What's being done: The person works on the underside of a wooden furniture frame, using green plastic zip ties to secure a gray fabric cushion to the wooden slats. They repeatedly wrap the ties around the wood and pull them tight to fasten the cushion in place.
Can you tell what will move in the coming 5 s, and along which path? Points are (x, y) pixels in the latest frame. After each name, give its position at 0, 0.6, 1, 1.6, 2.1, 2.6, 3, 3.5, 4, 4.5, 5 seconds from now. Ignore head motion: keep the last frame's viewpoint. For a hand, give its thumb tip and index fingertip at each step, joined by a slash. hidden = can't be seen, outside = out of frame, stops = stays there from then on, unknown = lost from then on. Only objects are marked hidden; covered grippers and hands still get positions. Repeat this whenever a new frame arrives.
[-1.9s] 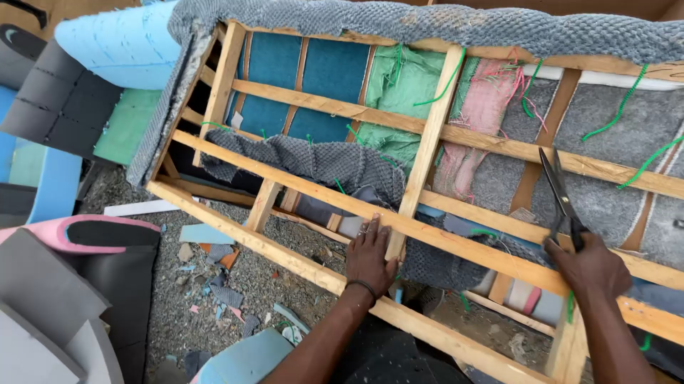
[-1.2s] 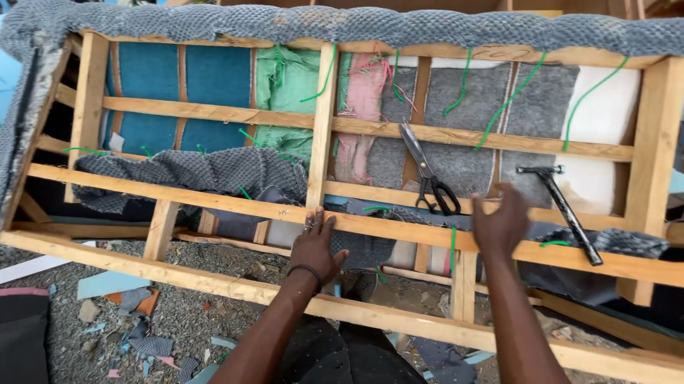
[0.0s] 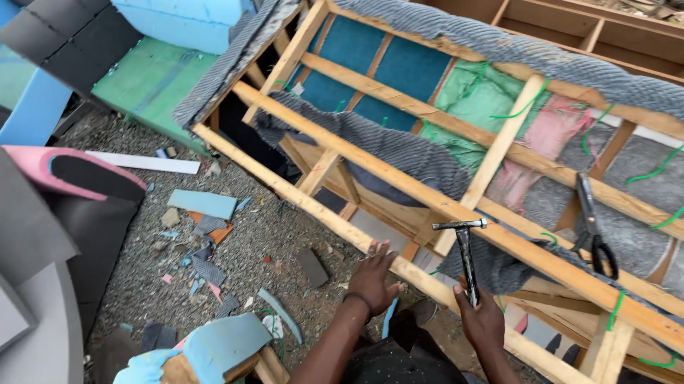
black metal hammer: (466, 256) (453, 256) (491, 213) (480, 134) (462, 148) stops
wooden sofa frame: (470, 197) (466, 194) (477, 176) (457, 163) (358, 102) stops
gray textured cushion fabric: (363, 144) (363, 144) (363, 144) (363, 144) (363, 144) (366, 154) (363, 153) (367, 143) (367, 142) (374, 139) (360, 116)
left hand: (401, 287)/(396, 253) (399, 276)/(394, 253) (398, 252)/(387, 252) (372, 213)/(361, 224) (307, 113)/(310, 113) (322, 145)/(321, 147) (336, 160)/(332, 159) (330, 137)/(331, 142) (322, 133)/(312, 141) (323, 116)/(310, 129) (310, 104)/(303, 108)
right hand: (457, 286)/(460, 278) (444, 282)/(451, 287) (464, 229)/(467, 239) (480, 154)/(494, 146) (369, 157)/(382, 167) (377, 150)/(383, 167) (375, 149)/(375, 170) (376, 151)/(376, 166) (376, 150)/(379, 165) (318, 129)/(340, 125) (327, 126)/(329, 130)

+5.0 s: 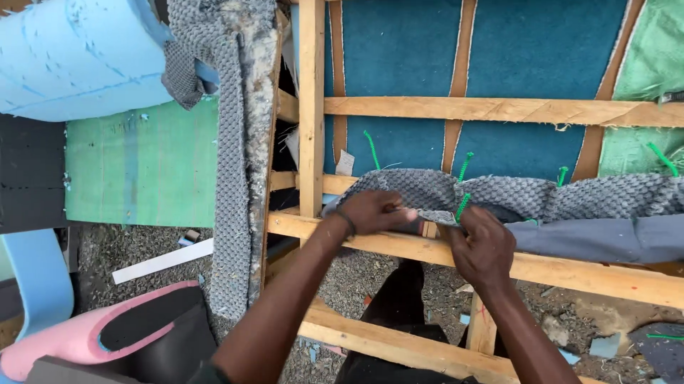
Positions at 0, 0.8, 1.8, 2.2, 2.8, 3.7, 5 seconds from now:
gray textured cushion fabric: (524, 208) (528, 212) (509, 211) (516, 209) (521, 209) (513, 225) (513, 225)
green tie cord: (356, 197) (356, 197) (356, 197) (356, 197) (356, 197) (386, 212) (381, 258)
green tie cord: (463, 206) (463, 206) (463, 206) (463, 206) (466, 198) (482, 339) (546, 352)
left hand: (415, 218)/(393, 215) (359, 221)/(349, 212) (350, 198)/(336, 214) (351, 228)/(332, 222) (337, 195)/(336, 191) (371, 220)/(377, 244) (511, 330)/(491, 317)
right hand: (451, 227)/(465, 241) (449, 220)/(456, 234) (451, 218)/(450, 222) (446, 217)/(456, 230) (444, 207)/(446, 208) (494, 346)/outside (575, 346)/outside

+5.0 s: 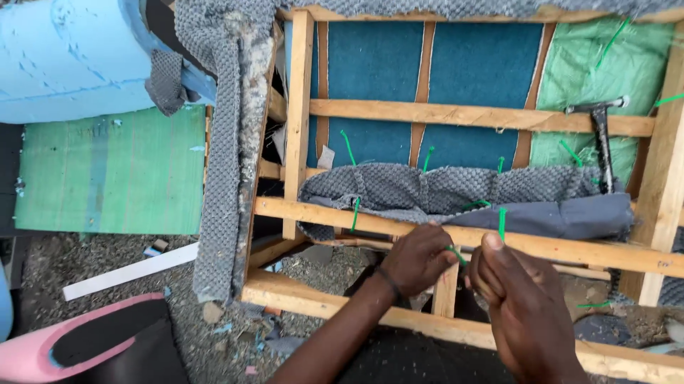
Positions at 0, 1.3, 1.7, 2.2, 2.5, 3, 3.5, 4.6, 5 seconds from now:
green tie cord: (355, 213) (344, 229) (326, 245) (360, 157) stops
green tie cord: (476, 251) (434, 231) (435, 233) (437, 198) (409, 224) (421, 222) (435, 241) stops
green tie cord: (476, 205) (476, 205) (476, 205) (470, 205) (467, 206) (582, 298) (594, 251) (501, 216) (560, 196)
left hand: (456, 256)/(443, 259) (334, 217)/(344, 218) (306, 240)/(314, 279) (429, 225)/(443, 264) (413, 229)/(421, 268) (440, 236)/(437, 262) (545, 250)/(526, 265) (508, 235)/(519, 227) (539, 222)/(522, 239)
right hand: (492, 236)/(509, 290) (428, 244)/(434, 287) (429, 249)/(437, 289) (456, 194)/(449, 201) (468, 211)/(481, 226) (672, 308)/(678, 381) outside (541, 232)/(530, 251) (594, 216)/(571, 219)

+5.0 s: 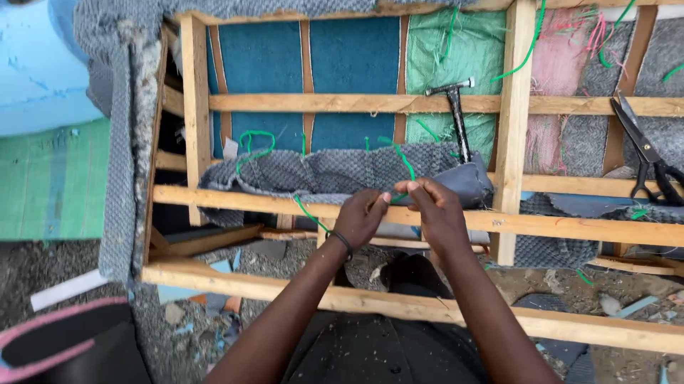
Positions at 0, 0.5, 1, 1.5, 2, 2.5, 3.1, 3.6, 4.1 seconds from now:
green tie cord: (404, 171) (399, 179) (405, 192) (405, 196) (377, 190) stops
green tie cord: hidden hidden (422, 182) (472, 193) (485, 205) (437, 207) (450, 171) (454, 187) (469, 225)
left hand: (390, 195)/(384, 212) (397, 202)/(396, 217) (396, 206)/(390, 224) (387, 201)/(386, 213) (455, 218)/(457, 210) (429, 188)/(440, 228) (447, 183)/(442, 152) (450, 200)/(442, 212) (478, 241)/(472, 232)
right hand: (409, 183)/(398, 188) (418, 194)/(420, 173) (420, 183)/(436, 203) (462, 193)/(446, 224) (475, 193)/(469, 238) (440, 230)/(431, 211) (459, 195)/(455, 222) (471, 173)/(463, 202) (483, 232)/(484, 256)

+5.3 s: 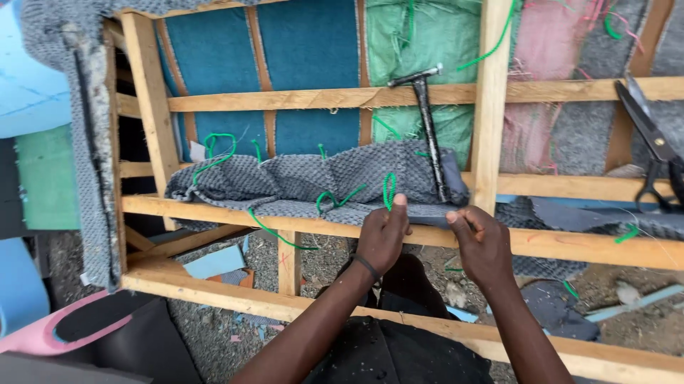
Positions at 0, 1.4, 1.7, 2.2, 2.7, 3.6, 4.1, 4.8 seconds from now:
green tie cord: (278, 235) (278, 235) (276, 232) (209, 224) (198, 263) (255, 196) stops
green tie cord: (326, 202) (292, 261) (288, 224) (288, 235) (280, 224) (301, 235) (302, 245) (291, 272)
green tie cord: (389, 190) (419, 238) (419, 238) (419, 238) (419, 238) (418, 219) (402, 229) (405, 240)
left hand: (402, 203)/(407, 240) (267, 266)/(270, 301) (273, 212)/(250, 214) (192, 207)/(216, 233) (201, 269)/(202, 300) (308, 272)/(299, 289) (296, 277)/(285, 259) (414, 314)/(398, 285)
right hand: (454, 212)/(451, 229) (313, 260)/(305, 251) (296, 248)/(293, 246) (297, 245)/(294, 258) (287, 233)/(299, 252) (389, 229)/(409, 209) (378, 270)/(369, 274) (456, 355)/(456, 324)

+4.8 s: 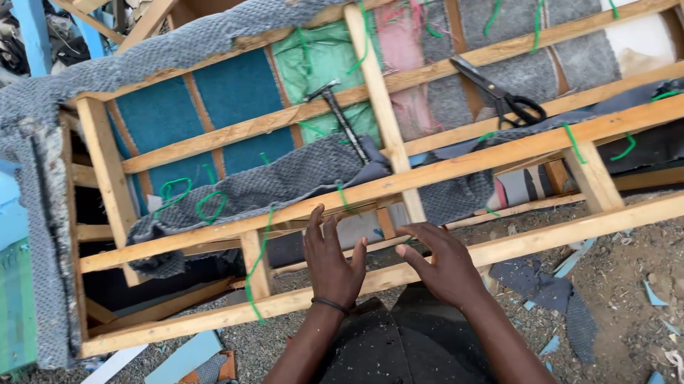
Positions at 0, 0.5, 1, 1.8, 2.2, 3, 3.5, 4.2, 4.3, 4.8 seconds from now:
green tie cord: (486, 137) (486, 137) (486, 137) (483, 116) (509, 151) (496, 114) (514, 139) (546, 97) (544, 90) (450, 76)
left hand: (365, 242)/(342, 218) (494, 232)/(478, 208) (499, 169)/(466, 156) (496, 111)/(508, 135) (518, 152)/(537, 180) (502, 94)/(486, 97) (511, 147)/(502, 174) (542, 129)/(537, 145) (510, 136)/(508, 161) (460, 78)/(467, 100)
right hand: (400, 248)/(396, 231) (535, 240)/(537, 226) (528, 236)/(526, 232) (534, 251)/(520, 231) (542, 176)/(526, 154) (518, 117)/(519, 147) (546, 135)/(562, 162) (577, 90)/(584, 124) (572, 77)/(553, 104) (536, 143)/(524, 138)

